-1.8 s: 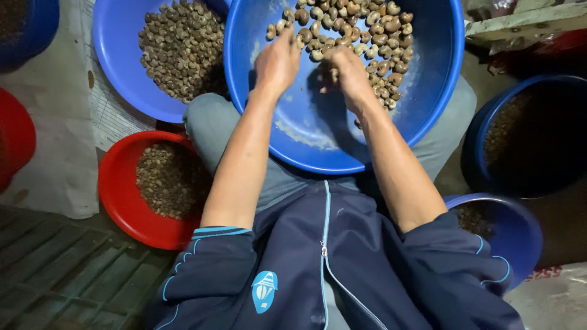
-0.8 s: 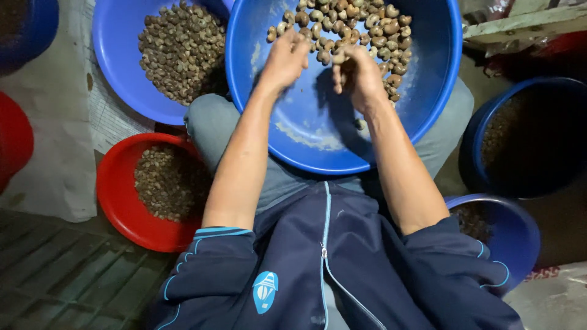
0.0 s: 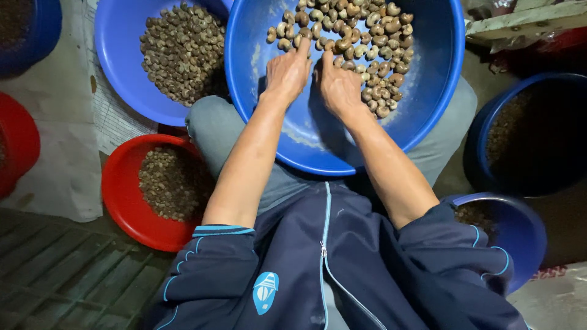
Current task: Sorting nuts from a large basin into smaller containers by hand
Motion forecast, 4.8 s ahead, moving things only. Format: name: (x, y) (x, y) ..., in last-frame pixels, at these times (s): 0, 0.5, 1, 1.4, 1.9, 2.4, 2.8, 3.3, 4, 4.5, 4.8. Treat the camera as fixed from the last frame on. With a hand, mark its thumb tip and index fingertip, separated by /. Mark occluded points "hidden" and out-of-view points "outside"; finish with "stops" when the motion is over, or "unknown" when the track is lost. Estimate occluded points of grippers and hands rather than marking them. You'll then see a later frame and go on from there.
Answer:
handful of cashew nuts: (306, 59) (315, 63) (302, 60) (297, 57) (213, 54) hidden hidden hidden hidden hidden hidden
left hand: (308, 61)/(303, 48) (315, 49)/(320, 46) (292, 34)/(303, 34) (285, 27)/(305, 34) (187, 23)/(208, 24) (148, 49)/(132, 35) (362, 115)/(372, 111) (334, 91)/(333, 88) (315, 53)/(314, 58) (320, 84)/(321, 57) (321, 76)/(316, 71)
right hand: (321, 68)/(328, 62) (335, 46)/(335, 52) (307, 83)/(292, 43) (321, 82)/(314, 38) (381, 119)/(385, 95) (432, 96)/(441, 78) (444, 97)/(452, 78) (399, 104)/(411, 87) (384, 85)/(388, 71) (364, 111)/(368, 104) (350, 109)/(359, 108)

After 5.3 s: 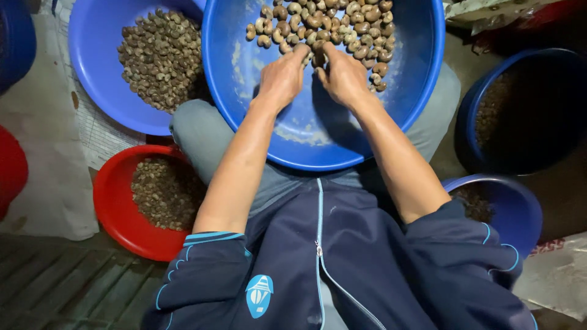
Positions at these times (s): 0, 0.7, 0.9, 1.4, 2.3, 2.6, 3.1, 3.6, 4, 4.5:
handful of cashew nuts: hidden (303, 59) (287, 59) (294, 62) (306, 66) (293, 66) (242, 48) hidden hidden hidden
left hand: (300, 65)/(305, 52) (309, 65)/(302, 54) (291, 36)/(295, 37) (300, 50)/(300, 35) (305, 48)/(313, 49) (275, 37)/(297, 36) (222, 27)/(246, 32) (114, 68)/(90, 63) (205, 12)/(202, 2) (268, 67)/(271, 55)
right hand: (324, 72)/(325, 51) (365, 27)/(347, 39) (343, 32)/(339, 47) (319, 67)/(335, 63) (352, 32)/(331, 30) (306, 50)/(285, 32) (349, 50)/(344, 36) (372, 84)/(384, 59) (373, 86)/(370, 61) (357, 79)/(364, 69)

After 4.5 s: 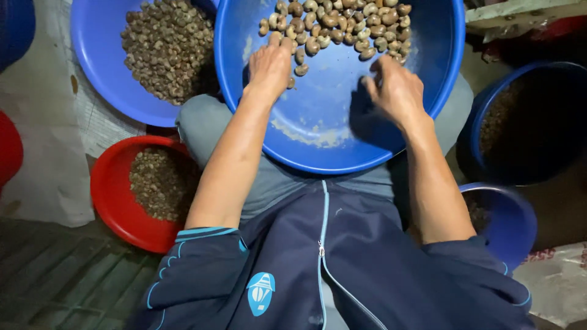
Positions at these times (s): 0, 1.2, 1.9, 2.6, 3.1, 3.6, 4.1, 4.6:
left hand: (280, 61)/(284, 49) (288, 81)/(285, 83) (278, 41)/(275, 35) (289, 64)/(280, 69) (286, 22)/(289, 31) (291, 53)/(281, 40) (268, 20)/(286, 9) (279, 37)/(273, 31)
right hand: (370, 80)/(378, 69) (310, 78)/(307, 60) (352, 43)/(339, 52) (310, 65)/(316, 46) (309, 68)/(314, 45) (327, 60)/(327, 63) (301, 55)/(310, 37) (301, 68)/(309, 61)

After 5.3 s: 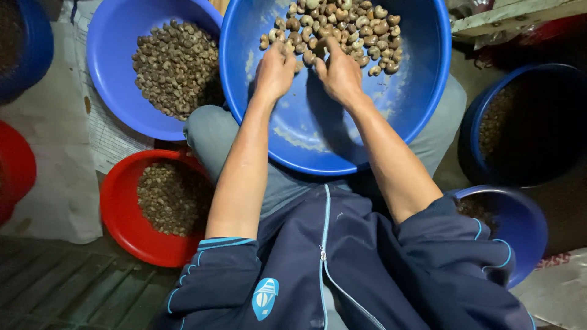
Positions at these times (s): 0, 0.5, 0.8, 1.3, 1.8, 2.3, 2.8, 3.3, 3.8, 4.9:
handful of cashew nuts: hidden hidden hidden (293, 68) (215, 56) hidden hidden hidden hidden hidden
left hand: (289, 53)/(287, 54) (307, 77)/(299, 65) (307, 71)/(302, 68) (272, 44)/(299, 48) (191, 31)/(213, 30) (130, 66)/(109, 62) (293, 55)/(293, 55) (318, 98)/(319, 94) (310, 67)/(313, 66) (313, 91)/(313, 82)
right hand: (320, 61)/(323, 44) (338, 39)/(331, 54) (367, 34)/(350, 39) (310, 57)/(288, 49) (370, 45)/(364, 40) (371, 51)/(383, 28) (369, 73)/(379, 56) (365, 73)/(365, 57) (340, 81)/(344, 73) (326, 75)/(340, 66)

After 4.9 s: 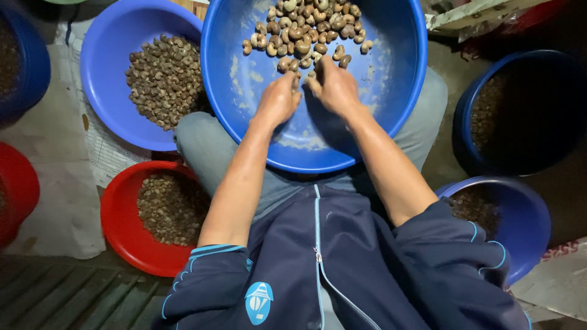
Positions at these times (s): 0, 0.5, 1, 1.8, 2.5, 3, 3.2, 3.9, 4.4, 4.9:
handful of cashew nuts: hidden hidden hidden (276, 76) (291, 78) (300, 80) (305, 83) (196, 84) hidden hidden
left hand: (298, 98)/(296, 89) (291, 63)/(290, 66) (294, 88)/(291, 67) (268, 49)/(283, 53) (304, 80)/(303, 72) (299, 58)/(303, 68) (288, 58)/(308, 63) (169, 59)/(191, 62) (139, 109)/(126, 105) (245, 126)/(213, 109)
right hand: (308, 81)/(322, 71) (348, 39)/(335, 51) (328, 75)/(332, 63) (332, 36)/(331, 60) (323, 74)/(329, 71) (360, 38)/(344, 47) (319, 60)/(298, 66) (348, 75)/(336, 73) (319, 79)/(314, 78) (262, 82)/(261, 80)

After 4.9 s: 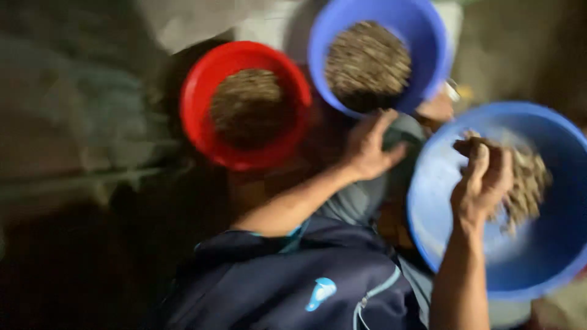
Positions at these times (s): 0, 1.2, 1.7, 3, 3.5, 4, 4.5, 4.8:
handful of cashew nuts: hidden hidden hidden hidden hidden hidden (489, 151) (526, 167)
left hand: (400, 148)/(394, 115) (513, 276)/(549, 242) (271, 147)/(264, 146) (498, 161)/(520, 154) (469, 151)/(481, 146) (497, 150)/(486, 146) (488, 157)/(482, 155) (541, 160)/(547, 162)
right hand: (483, 149)/(475, 142) (559, 298)/(563, 290) outside (560, 210)/(554, 201) (525, 191)/(532, 190) (504, 181)/(528, 183) (554, 185)/(540, 194) (560, 173)/(547, 171)

